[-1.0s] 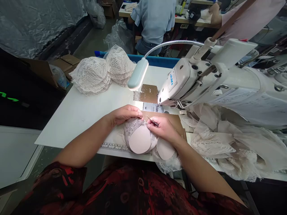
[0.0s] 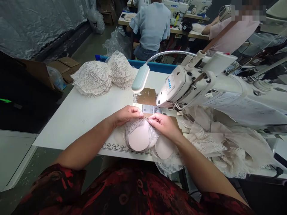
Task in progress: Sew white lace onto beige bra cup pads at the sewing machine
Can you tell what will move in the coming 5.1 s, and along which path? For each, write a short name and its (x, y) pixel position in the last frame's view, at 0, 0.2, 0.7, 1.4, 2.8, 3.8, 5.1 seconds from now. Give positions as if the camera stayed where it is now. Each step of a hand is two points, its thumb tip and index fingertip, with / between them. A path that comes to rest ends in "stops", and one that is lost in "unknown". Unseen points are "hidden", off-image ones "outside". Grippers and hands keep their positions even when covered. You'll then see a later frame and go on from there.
black thread snips: (151, 119) (149, 119) (159, 120) (186, 124) stops
white lace cup with beige pad: (140, 135) (139, 134) (139, 133) (148, 125) (147, 118) (146, 118) (146, 114)
left hand: (145, 115)/(143, 117) (144, 113)/(144, 114) (140, 107)/(137, 109) (151, 121)/(152, 112) (143, 110)/(135, 113) (150, 117)/(146, 118) (145, 111)/(142, 111)
right hand: (150, 120)/(148, 121) (148, 121)/(146, 120) (157, 121)/(155, 118) (156, 124)/(155, 125) (157, 126)/(157, 127) (164, 122)/(157, 120) (161, 123)/(154, 121)

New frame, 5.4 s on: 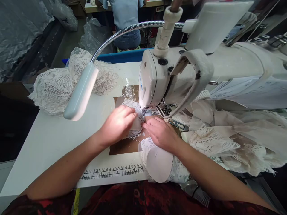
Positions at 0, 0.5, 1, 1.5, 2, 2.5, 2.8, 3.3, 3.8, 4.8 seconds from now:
black thread snips: (179, 125) (179, 125) (179, 125) (179, 125) (174, 122) (170, 120) (157, 129) (131, 134) (133, 134) (162, 151)
white lace cup with beige pad: (132, 120) (130, 118) (129, 116) (129, 114) (127, 113) (124, 139) (122, 146) (122, 154) (122, 152) (118, 163)
white lace cup with beige pad: (161, 162) (161, 162) (161, 162) (161, 162) (161, 162) (161, 162) (161, 162) (161, 162) (161, 162) (151, 160)
left hand: (134, 119)/(137, 116) (138, 127)/(144, 121) (138, 123)/(143, 118) (137, 120)/(143, 115) (137, 121)/(141, 112) (127, 135)/(124, 131) (120, 133)/(119, 132) (126, 139)/(127, 136) (128, 135)/(129, 136) (116, 151)/(110, 150)
right hand: (149, 128)/(142, 127) (150, 123)/(143, 119) (152, 123)/(145, 120) (152, 123)/(144, 119) (160, 119)/(159, 117) (173, 123)/(170, 122) (162, 130)/(154, 123) (127, 135)/(130, 136) (132, 134)/(129, 129) (156, 147)/(156, 146)

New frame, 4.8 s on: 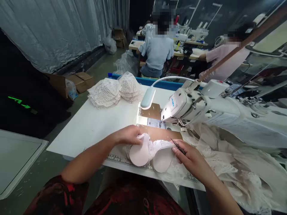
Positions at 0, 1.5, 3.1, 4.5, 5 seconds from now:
black thread snips: (179, 148) (265, 172) (245, 169) (136, 140) (181, 146)
beige pad with sheer mesh: hidden hidden (97, 145) (122, 160) (107, 129)
left hand: (141, 142)/(137, 140) (133, 134)/(139, 124) (110, 125)/(116, 121) (130, 161)/(142, 140) (113, 138)/(117, 117)
right hand: (172, 147)/(170, 149) (252, 168)/(259, 161) (230, 159)/(230, 154) (136, 145)/(131, 145) (177, 145)/(177, 139)

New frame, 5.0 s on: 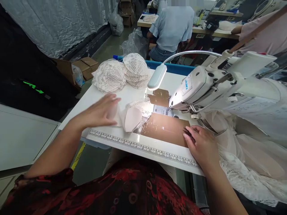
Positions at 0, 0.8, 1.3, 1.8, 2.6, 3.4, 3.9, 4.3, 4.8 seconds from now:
black thread snips: (189, 134) (199, 138) stops
beige pad with sheer mesh: (112, 113) (105, 111) stops
white lace cup with beige pad: (137, 116) (154, 134) (167, 148) (155, 158) (161, 139) (155, 148) (155, 149) (155, 150) (159, 150)
left hand: (118, 122)/(122, 102) (118, 120)/(119, 111) (143, 137)/(143, 137) (157, 156)/(160, 146) (136, 121)/(158, 133) (152, 149)/(154, 133) (156, 145)/(154, 143) (156, 142)/(155, 145) (164, 145)/(162, 143)

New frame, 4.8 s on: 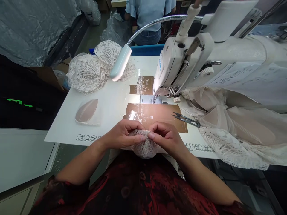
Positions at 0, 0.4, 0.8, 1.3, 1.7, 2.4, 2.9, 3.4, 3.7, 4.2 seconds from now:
beige pad with sheer mesh: (88, 112) (88, 112) (88, 112) (88, 112) (88, 112) (88, 112) (88, 112) (85, 122) (86, 121) (125, 130)
white lace cup with beige pad: (144, 143) (133, 120) (137, 104) (141, 111) (141, 104) (141, 102) (134, 107) (121, 112) stops
left hand: (145, 138)/(145, 137) (129, 106)/(127, 112) (148, 106)/(147, 110) (152, 110)/(154, 110) (153, 107)/(156, 105) (151, 103)/(155, 99) (141, 106)/(142, 101) (69, 117)/(74, 117) (83, 121)/(82, 122) (123, 137)/(124, 135)
right hand: (148, 134)/(150, 137) (162, 121)/(160, 120) (165, 109)/(161, 111) (162, 113)/(155, 114) (162, 110)/(155, 108) (163, 112)/(154, 108) (161, 109)/(155, 105) (156, 112)/(152, 108) (143, 129)/(141, 126) (129, 140)/(129, 136)

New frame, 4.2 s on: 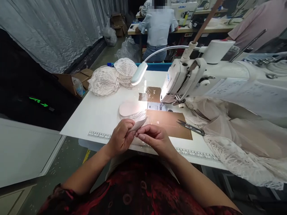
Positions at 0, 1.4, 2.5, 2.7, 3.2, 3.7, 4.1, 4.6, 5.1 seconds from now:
beige pad with sheer mesh: (138, 125) (108, 109) stops
white lace cup with beige pad: (133, 112) (159, 125) (152, 143) (151, 141) (149, 133) (151, 133) (158, 132) (148, 142) (148, 143)
left hand: (134, 133)/(135, 131) (133, 136)/(134, 116) (139, 145)/(145, 136) (137, 144)/(139, 139) (135, 129)/(139, 119) (139, 128)/(145, 126) (151, 151)/(148, 155) (150, 141)/(148, 138) (150, 129)/(150, 131)
right hand: (141, 133)/(140, 131) (162, 149)/(159, 144) (155, 140)/(159, 133) (159, 134)/(164, 121) (161, 131)/(160, 136) (169, 131)/(167, 132) (172, 123)/(169, 126) (150, 133)/(150, 134) (152, 128)/(154, 133)

